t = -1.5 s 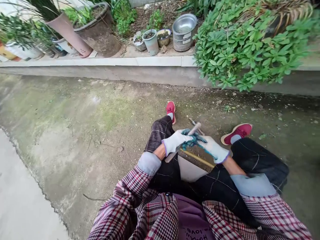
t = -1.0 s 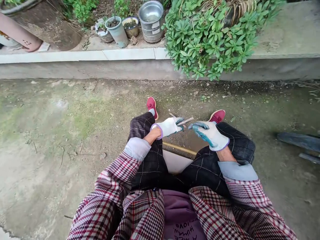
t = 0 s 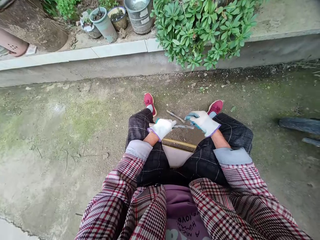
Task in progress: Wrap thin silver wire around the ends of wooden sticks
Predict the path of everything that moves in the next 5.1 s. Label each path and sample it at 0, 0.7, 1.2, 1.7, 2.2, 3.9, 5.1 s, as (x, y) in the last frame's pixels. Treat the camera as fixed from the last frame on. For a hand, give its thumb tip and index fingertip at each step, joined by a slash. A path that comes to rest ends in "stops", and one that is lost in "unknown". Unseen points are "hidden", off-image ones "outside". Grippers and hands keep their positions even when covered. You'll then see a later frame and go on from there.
thick wooden stick: (173, 126) (173, 123) (169, 114) (175, 128) (167, 113) (174, 117) (176, 121)
thin silver wire: hidden hidden (180, 113) (178, 116) (175, 119) hidden hidden
left hand: (170, 126)/(172, 125) (171, 124)/(174, 123) (174, 117)/(174, 117) (173, 128)/(175, 127) (170, 116)/(171, 115) (177, 121)/(180, 119) (181, 126)/(183, 125)
right hand: (188, 119)/(187, 121) (186, 124)/(187, 128) (182, 120)/(185, 122) (188, 122)/(190, 124) (176, 130)/(178, 130) unknown

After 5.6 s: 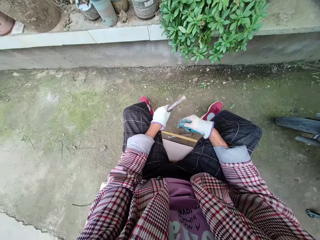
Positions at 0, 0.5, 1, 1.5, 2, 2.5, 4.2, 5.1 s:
thick wooden stick: (170, 109) (178, 121) (170, 105) (157, 100) (169, 122) (181, 105) (158, 126) hidden
thin silver wire: (179, 113) (178, 109) (177, 103) (175, 98) hidden hidden hidden hidden
left hand: (170, 112)/(171, 111) (177, 123)/(179, 121) (178, 108)/(179, 108) (159, 94)/(163, 97) (172, 121)/(175, 120) (177, 112)/(179, 103) (160, 141)/(160, 137) unknown
right hand: (180, 125)/(180, 128) (190, 111)/(194, 115) (185, 113)/(185, 116) (192, 111)/(191, 111) (189, 120)/(189, 121) (192, 109)/(191, 112) (174, 129)/(174, 129) unknown

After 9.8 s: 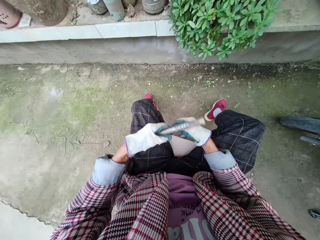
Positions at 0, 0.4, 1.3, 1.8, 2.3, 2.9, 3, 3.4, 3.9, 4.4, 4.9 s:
thick wooden stick: (173, 129) (164, 121) (174, 146) (165, 123) (173, 125) (171, 144) (175, 146) (166, 119) (174, 135) (146, 98) (141, 97)
thin silver wire: hidden (176, 125) (177, 135) (174, 128) (177, 132) (180, 137) (180, 138) (172, 126) (171, 118) (171, 109) (171, 102)
left hand: (164, 135)/(164, 131) (160, 129)/(161, 122) (167, 143)/(166, 142) (161, 129)/(161, 125) (171, 135)/(170, 131) (164, 138)/(167, 130) (165, 137)/(168, 130) (166, 126)/(166, 122) (170, 143)/(169, 137) (157, 117)/(155, 112) (153, 113)/(151, 108)
right hand: (175, 127)/(175, 130) (178, 142)/(175, 143) (180, 123)/(178, 125) (178, 141)/(174, 143) (178, 130)/(178, 133) (186, 128)/(183, 130) (185, 129)/(183, 130) (176, 137)/(172, 139) (181, 133)/(180, 135) (189, 118)/(190, 119) (195, 112)/(195, 114)

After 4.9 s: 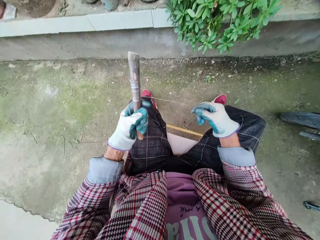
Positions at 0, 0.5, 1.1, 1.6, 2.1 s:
thick wooden stick: (137, 95) (126, 93) (124, 93) (122, 89) (153, 108)
thin silver wire: (169, 101) (167, 102) (167, 96) (166, 93) (172, 112)
thin dark wooden stick: hidden (196, 124) (191, 125) (188, 123) (177, 132)
left hand: (150, 113)/(148, 107) (143, 106)/(140, 102) (137, 101)/(134, 100) (138, 101)/(135, 100) (159, 119)/(157, 113)
right hand: (194, 111)/(194, 112) (197, 112)/(198, 113) (203, 105)/(202, 107) (203, 106)/(203, 108) (185, 121)/(182, 111)

